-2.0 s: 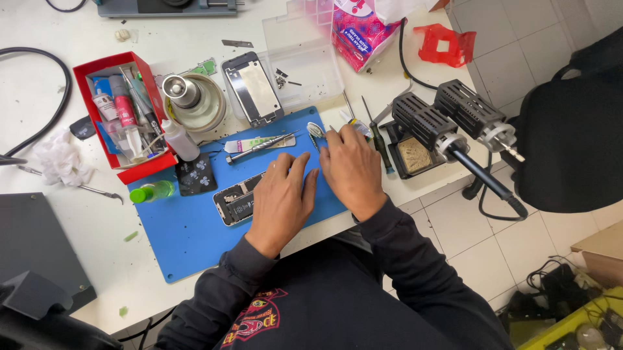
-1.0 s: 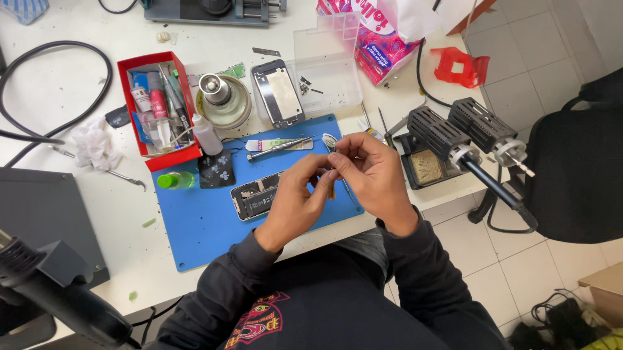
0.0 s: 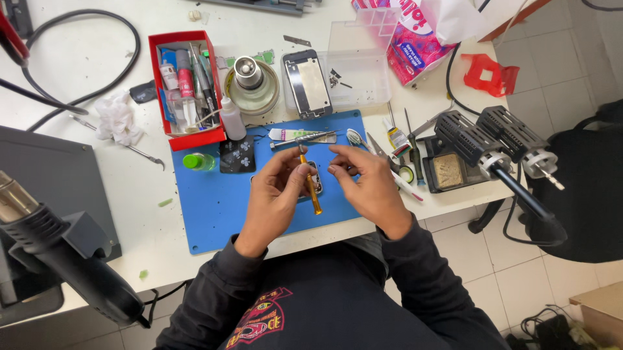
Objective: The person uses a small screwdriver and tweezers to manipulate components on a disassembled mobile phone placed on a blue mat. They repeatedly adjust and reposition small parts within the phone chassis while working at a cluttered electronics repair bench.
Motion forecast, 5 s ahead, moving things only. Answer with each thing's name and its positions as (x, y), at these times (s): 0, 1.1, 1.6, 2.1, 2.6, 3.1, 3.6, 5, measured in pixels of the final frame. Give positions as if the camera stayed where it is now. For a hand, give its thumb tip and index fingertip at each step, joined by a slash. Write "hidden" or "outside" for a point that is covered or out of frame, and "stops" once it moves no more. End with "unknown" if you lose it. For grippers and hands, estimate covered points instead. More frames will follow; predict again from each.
gold precision screwdriver: (310, 183) (366, 156) (337, 149) (332, 155) (329, 155) (327, 156) (314, 155) (317, 152)
left hand: (304, 166)/(309, 151) (312, 188)/(302, 165) (306, 198)/(298, 175) stops
right hand: (332, 165)/(328, 149) (375, 154)/(365, 154) (335, 148)/(355, 116) (329, 156)/(343, 129) (326, 156)/(339, 129) (323, 156)/(337, 130) (308, 160)/(310, 132) (309, 162)/(315, 129)

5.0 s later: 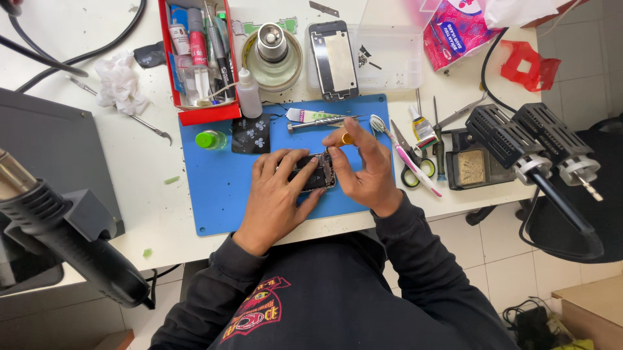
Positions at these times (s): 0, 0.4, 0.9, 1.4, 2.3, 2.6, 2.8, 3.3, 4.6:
gold precision screwdriver: (344, 140) (341, 139) (346, 140) (349, 137) (350, 136) (336, 146) (335, 147) (333, 149) (338, 141)
right hand: (333, 150)/(346, 116) (334, 149)/(347, 113) (333, 150)/(350, 115) (333, 149)/(351, 112) (333, 148)/(351, 114) (325, 150)/(339, 125) (322, 155)/(324, 141) (323, 153)/(328, 133) (329, 149)/(333, 126)

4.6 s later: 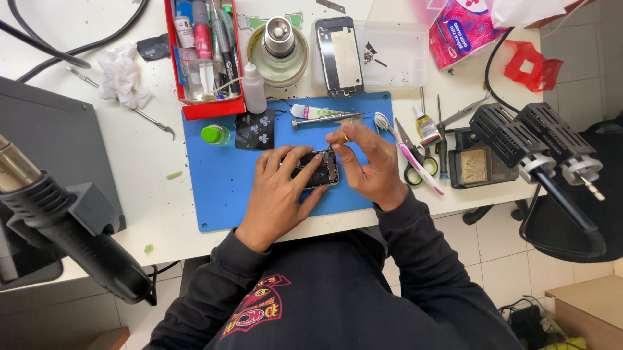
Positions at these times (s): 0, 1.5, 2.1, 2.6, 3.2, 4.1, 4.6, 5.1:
gold precision screwdriver: (344, 138) (354, 125) (355, 122) (359, 122) (359, 124) (367, 144) (375, 138) (364, 145)
left hand: (324, 184)/(321, 158) (318, 168)/(316, 151) (322, 159)/(319, 151) (321, 152)/(320, 155) (322, 165)/(319, 158) (329, 191)/(322, 154) (326, 181)/(316, 151) (326, 177)/(327, 160)
right hand: (335, 146)/(340, 122) (351, 126)/(378, 88) (353, 122)/(381, 85) (352, 121)/(381, 85) (352, 125)/(381, 91) (364, 141)/(385, 115) (377, 134)/(405, 110) (364, 140)/(388, 116)

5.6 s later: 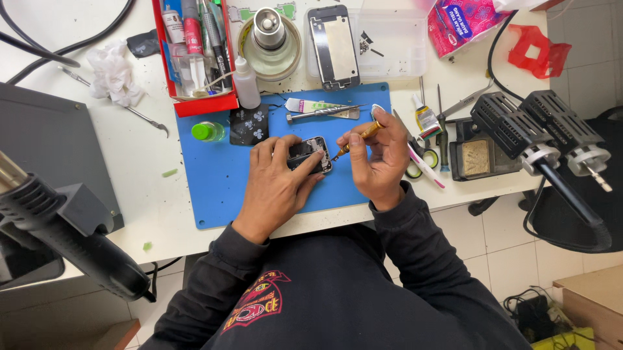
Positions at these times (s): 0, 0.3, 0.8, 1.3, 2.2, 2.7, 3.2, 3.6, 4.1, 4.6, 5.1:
gold precision screwdriver: (356, 141) (354, 145) (354, 145) (354, 134) (310, 141) (287, 152) (282, 154) (282, 161) (293, 156) (290, 149) (285, 154)
opened phone chassis with battery: (297, 160) (297, 161) (297, 162) (295, 164) (283, 168) stops
left hand: (322, 173)/(322, 154) (322, 173)/(319, 154) (320, 174)/(310, 157) (297, 176)/(280, 150) (293, 178)/(275, 151) (294, 179)/(276, 152) (291, 175)/(276, 150) (296, 160)/(290, 152) (292, 182)/(274, 140) stops
right hand: (356, 136)/(376, 110) (352, 141)/(372, 116) (353, 139)/(373, 113) (348, 134)/(383, 102) (300, 144)/(317, 113) (282, 159)/(283, 146) (286, 153)/(274, 138) (279, 167)/(269, 145) (289, 156)/(277, 136) (290, 154)/(281, 129) (284, 158)/(279, 139)

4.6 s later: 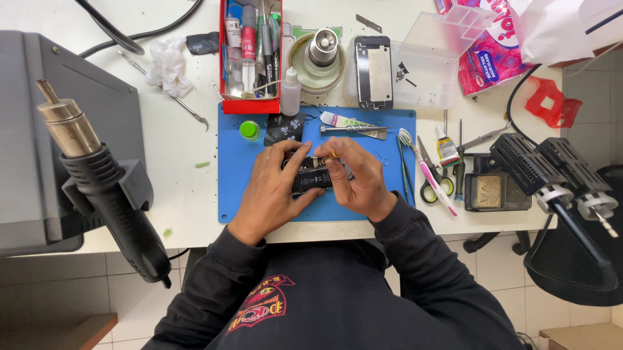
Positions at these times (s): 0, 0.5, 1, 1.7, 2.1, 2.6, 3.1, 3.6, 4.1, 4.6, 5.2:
gold precision screwdriver: (331, 156) (324, 160) (327, 159) (329, 153) (328, 158) (329, 157) (332, 148) (349, 138) (343, 139) (338, 142) (344, 138)
left hand: (319, 188)/(311, 143) (319, 191)/(311, 144) (319, 189)/(311, 145) (320, 189)/(311, 145) (319, 190)/(311, 147) (319, 189)/(311, 146) (319, 189)/(312, 146) (316, 181)/(309, 156) (310, 173)/(308, 170) (308, 170)/(305, 171) (306, 170)/(306, 162)
right hand: (328, 160)/(328, 135) (321, 163)/(323, 144) (322, 164)/(323, 143) (324, 161)/(327, 136) (316, 163)/(317, 139) (323, 163)/(325, 142) (325, 158)/(336, 129) (347, 140)/(375, 105) (340, 143)/(369, 106) (334, 147)/(363, 108) (342, 142)/(373, 106)

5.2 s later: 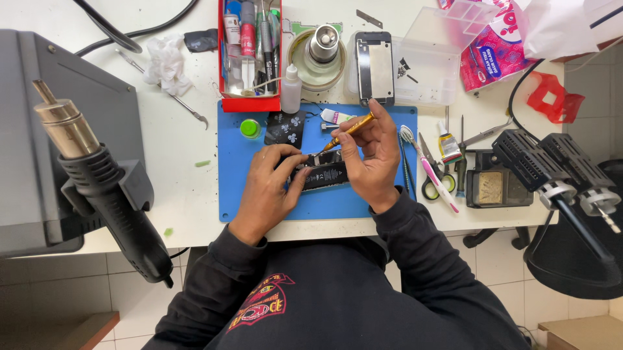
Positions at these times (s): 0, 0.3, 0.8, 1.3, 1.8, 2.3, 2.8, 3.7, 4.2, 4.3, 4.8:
gold precision screwdriver: (346, 134) (347, 134) (344, 134) (342, 135) (340, 136) (338, 139) (322, 147) hidden hidden hidden (329, 144)
left hand: (307, 167)/(307, 158) (308, 167)/(307, 159) (312, 171)/(307, 158) (312, 171)/(307, 157) (311, 171)/(306, 157) (312, 171)/(308, 156) (311, 172)/(305, 147) stops
right hand: (343, 138)/(375, 101) (344, 136)/(376, 100) (340, 136)/(369, 102) (339, 137)/(365, 105) (338, 137)/(362, 107) (330, 143)/(350, 117) (317, 150)/(317, 133) (320, 147)/(319, 130) (322, 142)/(327, 122) (323, 144)/(328, 124) (325, 146)/(332, 123)

